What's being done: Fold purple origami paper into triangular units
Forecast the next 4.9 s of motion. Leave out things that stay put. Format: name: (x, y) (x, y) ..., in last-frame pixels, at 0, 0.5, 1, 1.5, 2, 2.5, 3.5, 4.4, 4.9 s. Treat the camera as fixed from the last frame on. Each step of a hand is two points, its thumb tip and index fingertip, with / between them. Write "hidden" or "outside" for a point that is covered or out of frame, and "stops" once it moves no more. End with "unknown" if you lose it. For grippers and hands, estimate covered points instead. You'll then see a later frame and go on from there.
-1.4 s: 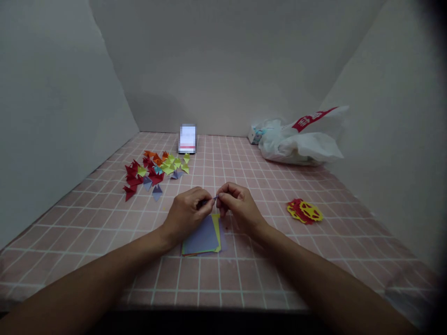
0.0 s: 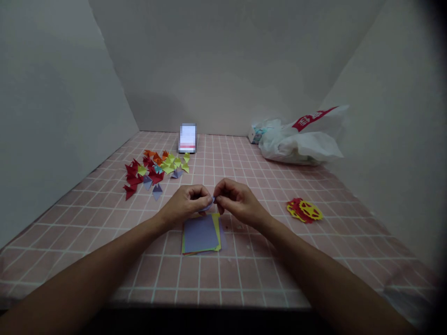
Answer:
small folded purple origami paper: (211, 202) (210, 203) (210, 201) (209, 204) (210, 197) (209, 194) (211, 194) (212, 197) (210, 192)
left hand: (215, 200)/(208, 204) (215, 200)/(208, 205) (215, 198)/(206, 203) (217, 197)/(211, 205) (216, 199)/(214, 196) (213, 199)/(214, 192) (212, 190)/(211, 193) (215, 196)/(210, 196) (211, 195)/(208, 193)

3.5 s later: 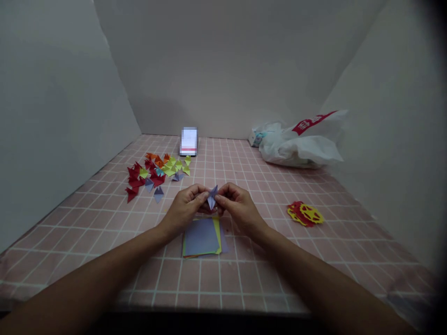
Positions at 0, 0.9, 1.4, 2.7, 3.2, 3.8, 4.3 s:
left hand: (213, 193)/(212, 196) (216, 200)/(211, 199) (212, 198)/(209, 196) (212, 197)/(209, 186) (218, 204)/(214, 206) stops

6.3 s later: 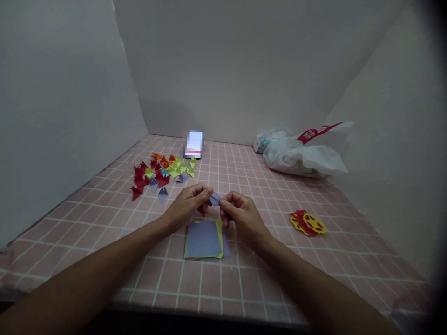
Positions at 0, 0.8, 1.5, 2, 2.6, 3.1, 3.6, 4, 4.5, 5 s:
left hand: (215, 191)/(213, 201) (215, 195)/(211, 203) (219, 199)/(210, 207) (220, 213)/(216, 216) (221, 208)/(214, 210) (218, 198)/(214, 202) (216, 198)/(213, 194) (214, 196)/(214, 195) (213, 194)/(208, 200) (214, 196)/(208, 203)
right hand: (218, 200)/(224, 208) (215, 203)/(219, 210) (215, 202)/(217, 212) (216, 201)/(222, 207) (222, 194)/(226, 205) (223, 194)/(227, 202) (224, 193)/(227, 199) (224, 193)/(228, 200) (220, 198)/(224, 203) (218, 198)/(221, 201)

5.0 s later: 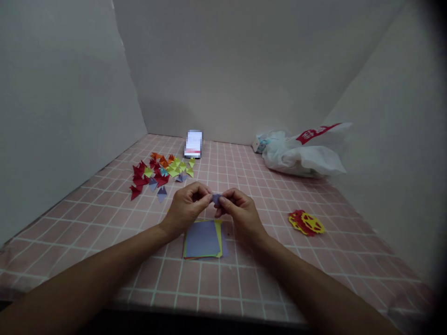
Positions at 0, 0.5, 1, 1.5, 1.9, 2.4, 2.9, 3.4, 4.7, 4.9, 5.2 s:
left hand: (213, 196)/(208, 202) (213, 199)/(210, 199) (216, 201)/(211, 195) (216, 199)/(208, 195) (217, 201)/(216, 203) (215, 199)/(216, 201) (215, 197)/(209, 205) (218, 199)/(208, 208) (219, 198)/(213, 209) stops

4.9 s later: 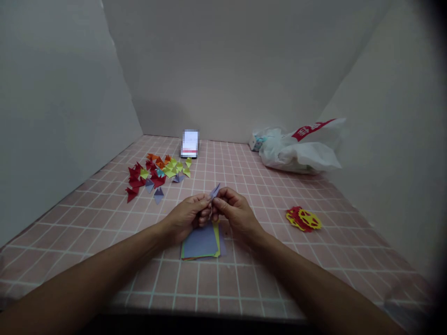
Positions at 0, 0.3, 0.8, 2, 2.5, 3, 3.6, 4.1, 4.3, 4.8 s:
left hand: (215, 197)/(210, 208) (215, 197)/(211, 208) (211, 198)/(209, 210) (212, 202)/(211, 199) (212, 198)/(211, 198) (211, 200)/(208, 196) (210, 200)/(214, 202) (211, 197)/(212, 206) (216, 202)/(213, 211) (218, 202)/(212, 215)

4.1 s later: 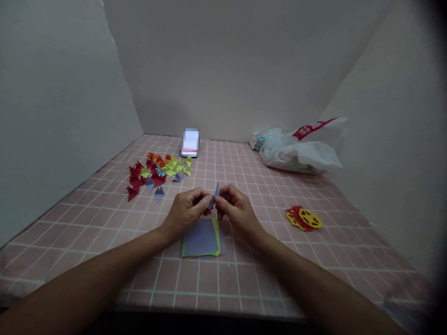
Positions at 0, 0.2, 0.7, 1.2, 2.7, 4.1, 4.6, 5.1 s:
left hand: (212, 196)/(213, 205) (216, 200)/(213, 210) (218, 201)/(212, 214) (213, 195)/(210, 203) (216, 201)/(215, 200) stops

